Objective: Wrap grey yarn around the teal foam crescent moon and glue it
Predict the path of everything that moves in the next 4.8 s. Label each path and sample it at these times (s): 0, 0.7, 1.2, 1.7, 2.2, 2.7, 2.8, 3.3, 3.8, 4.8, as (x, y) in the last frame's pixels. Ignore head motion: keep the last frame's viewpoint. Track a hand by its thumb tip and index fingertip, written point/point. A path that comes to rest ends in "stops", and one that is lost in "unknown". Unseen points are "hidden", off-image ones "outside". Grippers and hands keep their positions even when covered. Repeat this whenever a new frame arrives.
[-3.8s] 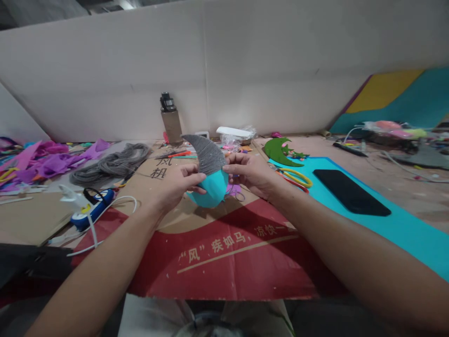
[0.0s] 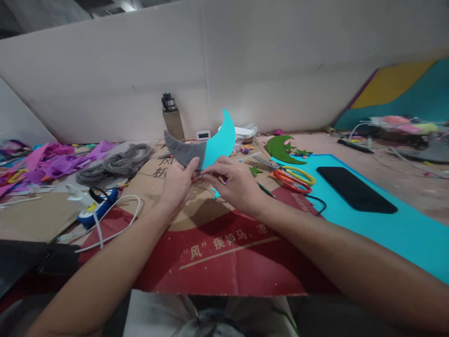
teal foam crescent moon partly wrapped in grey yarn: (205, 154) (215, 158) (215, 160) (216, 164) (214, 171) (202, 171) (194, 166) (187, 161) (194, 172) (174, 142)
grey yarn strand: (200, 174) (217, 166) (218, 164) (223, 159) (222, 165) (221, 165) (220, 164) (202, 179) (227, 155) (190, 180)
left hand: (202, 158)/(199, 162) (211, 165)/(215, 161) (216, 172)/(215, 162) (216, 176)/(215, 166) (210, 180)/(208, 177) (195, 174)/(193, 171) (187, 170)/(186, 167) (175, 166)/(176, 165) (183, 171)/(182, 167) (164, 145)/(167, 143)
right hand: (207, 175)/(202, 177) (220, 163)/(221, 164) (221, 163)/(223, 164) (224, 162)/(226, 160) (221, 170)/(220, 165) (224, 171)/(221, 167) (225, 170)/(223, 166) (231, 161)/(230, 163) (239, 149)/(239, 151) (227, 162)/(231, 172)

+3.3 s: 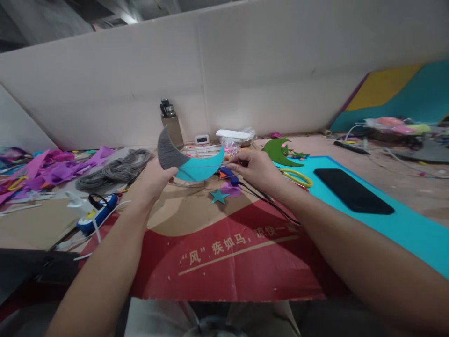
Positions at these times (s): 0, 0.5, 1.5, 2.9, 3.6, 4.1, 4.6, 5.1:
teal foam crescent moon partly wrapped in grey yarn: (185, 166) (192, 177) (173, 148) (183, 152) (185, 152) (187, 152) stops
blue hot glue gun: (227, 174) (227, 174) (221, 172) (209, 159) (204, 163) (206, 162) (209, 160) (210, 159)
grey yarn strand: (200, 184) (224, 160) (187, 186) stops
left hand: (174, 172)/(175, 170) (182, 176)/(181, 172) (163, 151)/(166, 149) (179, 158)/(174, 159) (181, 158)/(176, 159) stops
right hand: (228, 166)/(228, 167) (236, 154)/(236, 156) (225, 166)/(229, 176) (220, 173)/(218, 159) (217, 174)/(212, 152) (218, 174)/(215, 152) (220, 173)/(217, 153) (222, 170)/(217, 152)

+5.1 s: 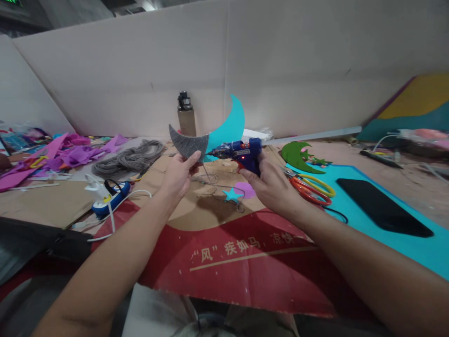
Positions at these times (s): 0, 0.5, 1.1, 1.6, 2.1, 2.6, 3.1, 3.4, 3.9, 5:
teal foam crescent moon partly wrapped in grey yarn: (208, 146) (210, 147) (210, 148) (211, 148) (212, 150) (213, 151) (214, 152) (212, 151) (214, 152) (196, 140)
blue hot glue gun: (242, 152) (245, 149) (249, 146) (251, 144) (254, 142) (257, 140) (260, 138) (254, 141) (255, 141) (256, 149)
left hand: (203, 152)/(195, 153) (205, 153)/(198, 154) (205, 153)/(199, 154) (206, 154)/(199, 155) (207, 154)/(201, 156) (208, 155)/(201, 156) (207, 156)/(201, 157) (206, 154)/(200, 156) (208, 156)/(202, 157) (195, 146)/(187, 150)
right hand: (242, 167)/(238, 147) (244, 165)/(241, 143) (246, 162)/(244, 144) (248, 162)/(249, 146) (251, 159)/(249, 144) (253, 158)/(253, 140) (255, 157)/(255, 137) (252, 158)/(251, 142) (252, 159)/(252, 142) (250, 153)/(251, 155)

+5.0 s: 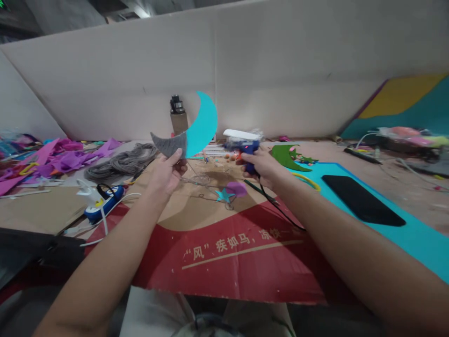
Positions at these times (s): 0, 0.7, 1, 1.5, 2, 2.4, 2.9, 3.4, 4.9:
teal foam crescent moon partly wrapped in grey yarn: (187, 143) (202, 152) (213, 157) (219, 161) (220, 164) (221, 167) (222, 167) (220, 167) (165, 140)
blue hot glue gun: (245, 151) (232, 169) stops
grey yarn strand: (200, 181) (201, 176) (213, 171) (225, 153) (228, 153) (230, 156) (232, 158) (232, 159) (195, 181)
left hand: (186, 149)/(178, 153) (198, 156)/(192, 157) (206, 162)/(201, 163) (210, 165)/(208, 167) (212, 169)/(209, 167) (213, 170)/(212, 170) (207, 162)/(209, 166) (212, 172)/(209, 168) (166, 142)/(166, 148)
right hand: (239, 155)/(241, 156) (207, 177)/(205, 183) (219, 162)/(216, 166) (229, 157)/(229, 150) (232, 156)/(227, 150) (234, 155)/(229, 157) (234, 156)/(234, 162) (234, 159)/(233, 164) (214, 186)/(211, 192)

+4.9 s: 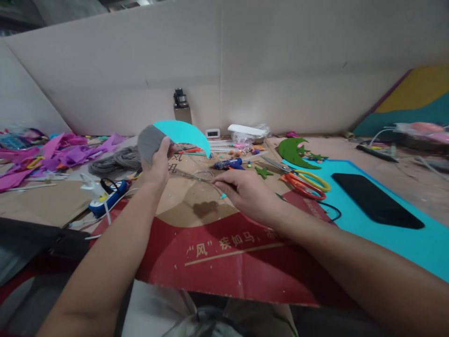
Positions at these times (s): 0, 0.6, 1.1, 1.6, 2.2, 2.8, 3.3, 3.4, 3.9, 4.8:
teal foam crescent moon partly wrapped in grey yarn: (168, 134) (197, 150) (139, 123) (183, 144) (202, 153) (165, 135) (154, 129) (153, 127) (185, 139) (188, 143)
blue hot glue gun: (231, 165) (231, 165) (231, 165) (231, 165) (231, 165) (231, 165) (231, 165) (231, 165) (236, 166) (234, 140)
grey yarn strand: (199, 177) (231, 159) (202, 146) (245, 144) (207, 193) (208, 168) (195, 175) stops
left hand: (169, 136)/(169, 143) (195, 155)/(191, 163) (136, 127)/(139, 137) (184, 149)/(183, 156) (199, 158)/(201, 159) (168, 137)/(164, 140) (153, 132)/(153, 137) (153, 130)/(152, 135) (185, 143)/(181, 143) (189, 147)/(187, 148)
right hand: (218, 182)/(215, 189) (255, 142)/(253, 150) (243, 157)/(241, 165) (271, 130)/(264, 140) (222, 176)/(223, 182) (233, 165)/(230, 174) (239, 163)/(237, 183) (238, 162)/(239, 177) (236, 173)/(240, 173) (235, 161)/(236, 154)

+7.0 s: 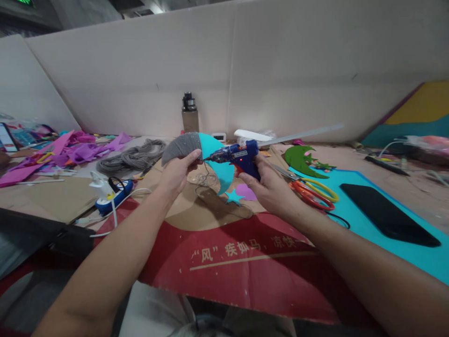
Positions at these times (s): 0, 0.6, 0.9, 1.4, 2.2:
blue hot glue gun: (240, 154) (242, 152) (243, 151) (245, 150) (247, 148)

